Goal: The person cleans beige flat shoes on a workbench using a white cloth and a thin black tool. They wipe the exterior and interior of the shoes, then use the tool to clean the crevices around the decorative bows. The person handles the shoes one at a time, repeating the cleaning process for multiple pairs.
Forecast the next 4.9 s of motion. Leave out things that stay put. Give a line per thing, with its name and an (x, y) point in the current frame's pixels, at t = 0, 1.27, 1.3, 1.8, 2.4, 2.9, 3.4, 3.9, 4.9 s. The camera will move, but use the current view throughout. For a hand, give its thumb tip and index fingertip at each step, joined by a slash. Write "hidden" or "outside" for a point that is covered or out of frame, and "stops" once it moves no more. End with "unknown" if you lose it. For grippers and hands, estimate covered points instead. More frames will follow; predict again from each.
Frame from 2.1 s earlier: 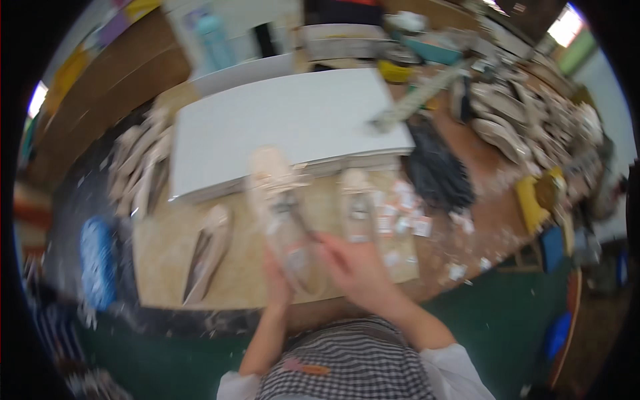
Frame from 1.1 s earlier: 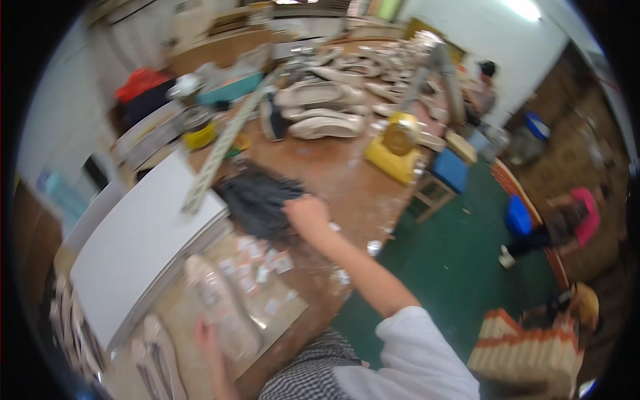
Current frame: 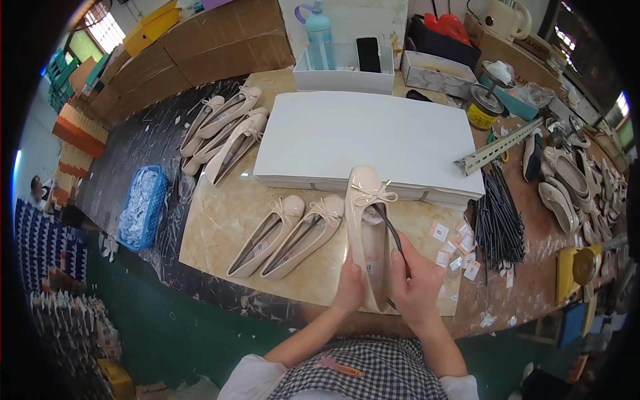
beige flat shoe with bow: hidden hidden hidden hidden (407, 201) (349, 224) (301, 241) (270, 250) (319, 251)
beige flat shoe with bow: hidden hidden hidden hidden (462, 197) (413, 223) (356, 249) stops
beige flat shoe with bow: hidden hidden hidden hidden (573, 180) (537, 234) (533, 233) (399, 265) (399, 261)
beige flat shoe with bow: hidden hidden hidden hidden hidden (546, 226) (539, 258) stops
left hand: (352, 261)/(362, 236) (230, 127)/(230, 123) (243, 132)/(243, 127) (418, 244)/(429, 234) (437, 216)/(432, 216) (308, 254)/(308, 239) (304, 253)/(305, 247) (268, 257)/(282, 254) (433, 327)/(434, 323)
right hand: (391, 256)/(395, 234) (482, 278)/(482, 266) (497, 272)/(498, 260) (565, 218)/(569, 209) (571, 193)/(573, 184) (539, 273)/(544, 267) (498, 274)/(500, 273) (408, 298)/(410, 290) (469, 314)/(469, 313)

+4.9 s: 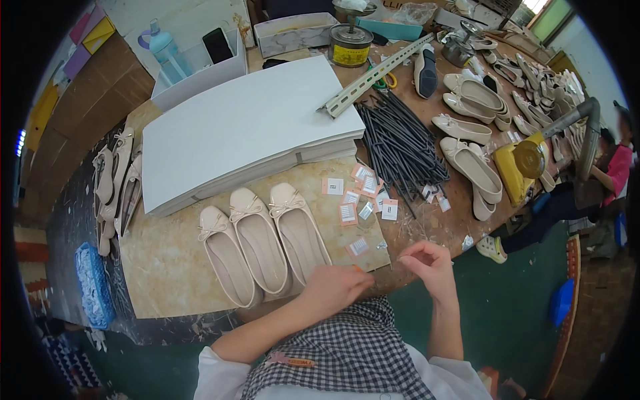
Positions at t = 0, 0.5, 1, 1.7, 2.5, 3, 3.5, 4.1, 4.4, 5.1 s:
small white and orange tag: (358, 247) (364, 240) (369, 232) (409, 229) hidden hidden hidden hidden hidden hidden
left hand: (368, 285)/(369, 280) (364, 243)/(368, 238) (360, 228)/(361, 221) (375, 248)/(379, 206) (343, 285)/(340, 281) (289, 272)/(287, 264) (290, 272)/(288, 264) (289, 272)/(291, 264) (291, 270)/(290, 260) (284, 242)/(289, 251)
right hand: (401, 259)/(401, 257) (409, 250)/(405, 246) (380, 248)/(381, 246) (404, 239)/(399, 237) (355, 286)/(347, 271) (305, 237)/(300, 234) (306, 242)/(300, 239) (306, 242)/(300, 239) (306, 246)/(300, 243) (313, 258)/(307, 243)

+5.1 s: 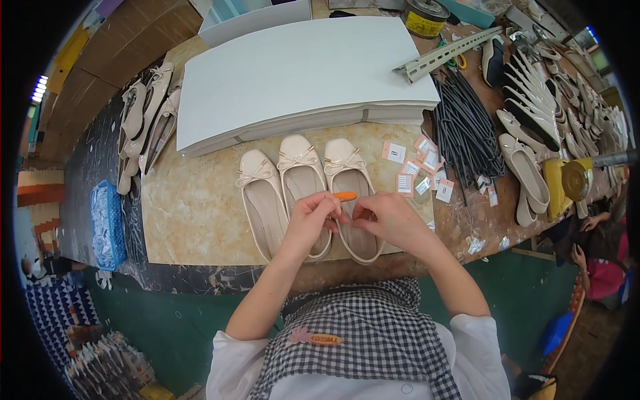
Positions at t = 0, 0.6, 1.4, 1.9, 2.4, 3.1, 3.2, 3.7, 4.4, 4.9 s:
small white and orange tag: hidden hidden hidden hidden hidden hidden hidden (407, 184) (407, 184) (418, 210)
left hand: (334, 202)/(338, 213) (317, 195)/(333, 192) (333, 183)/(343, 183) (337, 192)/(341, 186) (323, 190)/(326, 192) (337, 209)/(337, 209) (340, 210)/(340, 210) (339, 209)/(340, 208) (340, 209)/(341, 202) (402, 188)/(400, 174)
right hand: (361, 225)/(357, 208) (333, 223)/(344, 216) (357, 207)/(360, 198) (358, 212)/(358, 198) (342, 234)/(339, 225) (352, 210)/(351, 205) (354, 208)/(354, 205) (354, 211)/(353, 208) (418, 209)/(419, 203) (492, 221)/(491, 222)

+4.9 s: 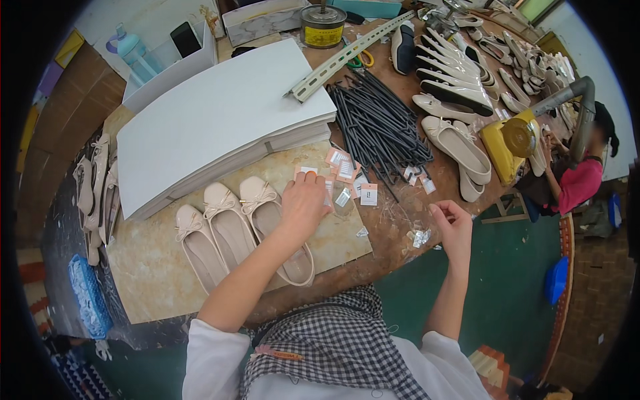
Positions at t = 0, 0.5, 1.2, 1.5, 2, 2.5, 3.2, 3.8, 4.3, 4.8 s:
small white and orange tag: (338, 223) (354, 248) (285, 240) (288, 250) hidden hidden hidden hidden (248, 252) (245, 252)
left hand: (327, 204)/(321, 191) (352, 240)/(352, 239) (277, 235)/(280, 228) (282, 246)/(293, 238) (281, 280)/(274, 270) (242, 268)/(237, 261) (239, 268)/(233, 257) (227, 252)/(231, 254) (236, 252)/(238, 247) (235, 254)/(238, 251)
right hand: (429, 208)/(430, 210) (355, 219)/(350, 215) (308, 249)/(309, 248) (307, 249)/(306, 246) (291, 270)/(274, 252) (242, 236)/(239, 234) (250, 248)/(248, 247) (246, 256)/(247, 251) (247, 245)/(245, 241) (242, 245)/(241, 242)

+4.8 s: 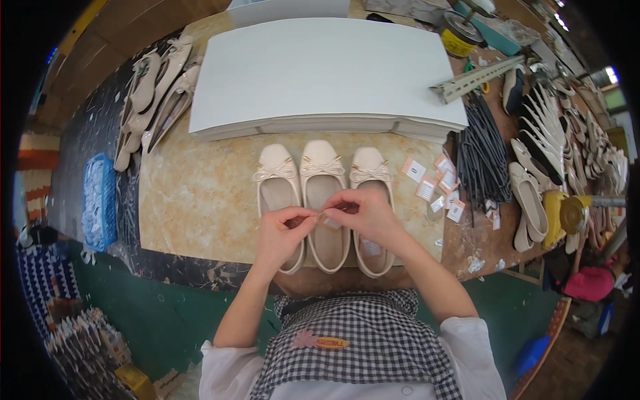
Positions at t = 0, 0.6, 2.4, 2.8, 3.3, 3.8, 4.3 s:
small white and orange tag: (425, 189) (425, 189) hidden hidden hidden hidden (311, 227)
left hand: (314, 218)/(316, 215) (320, 208)/(321, 194) (375, 223)/(378, 212) (270, 242)/(268, 233) (272, 237)/(268, 228) (266, 226)/(270, 232) (269, 219)/(271, 212)
right hand: (330, 212)/(327, 208) (421, 218)/(419, 208) (390, 227)/(385, 208) (288, 213)/(283, 211) (285, 223)/(283, 220) (287, 224)/(289, 219) (286, 224)/(283, 218)

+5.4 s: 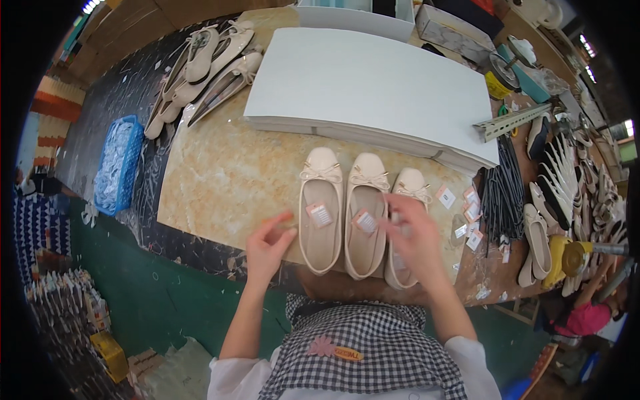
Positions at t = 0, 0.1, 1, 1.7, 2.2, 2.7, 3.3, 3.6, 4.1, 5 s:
beige flat shoe with bow: (366, 215) (366, 215) (366, 215) (366, 215) (366, 215) (366, 215) (381, 199) (376, 199) (388, 220) (388, 220)
beige flat shoe with bow: (407, 227) (407, 227) hidden (425, 214) (432, 209) stops
white tissue paper sheet: hidden hidden (436, 253) (431, 224) (427, 204) (427, 204) (427, 204) (427, 204) (427, 204) hidden
white tissue paper sheet: hidden hidden hidden hidden (395, 91) (466, 217) (386, 227) (378, 203) (380, 196) hidden
white tissue paper sheet: hidden hidden hidden hidden hidden (377, 87) (377, 87) (377, 87) (374, 85) (379, 184)
left hand: (296, 229)/(291, 212) (309, 239)/(308, 224) (436, 279)/(443, 270) (417, 283)/(409, 265) (412, 146)/(419, 120) (448, 299)/(446, 288) (403, 254)/(397, 235) (399, 257)/(386, 243) (394, 92)/(391, 63) (338, 207)/(347, 192)
right hand: (382, 226)/(386, 200) (423, 229)/(433, 205) (447, 251)/(431, 234) (410, 214)/(411, 194) (439, 217)/(448, 194) (451, 241)/(441, 215) (395, 210)/(393, 188) (379, 201)/(381, 182) (421, 215)/(427, 189) (373, 200)/(370, 183)

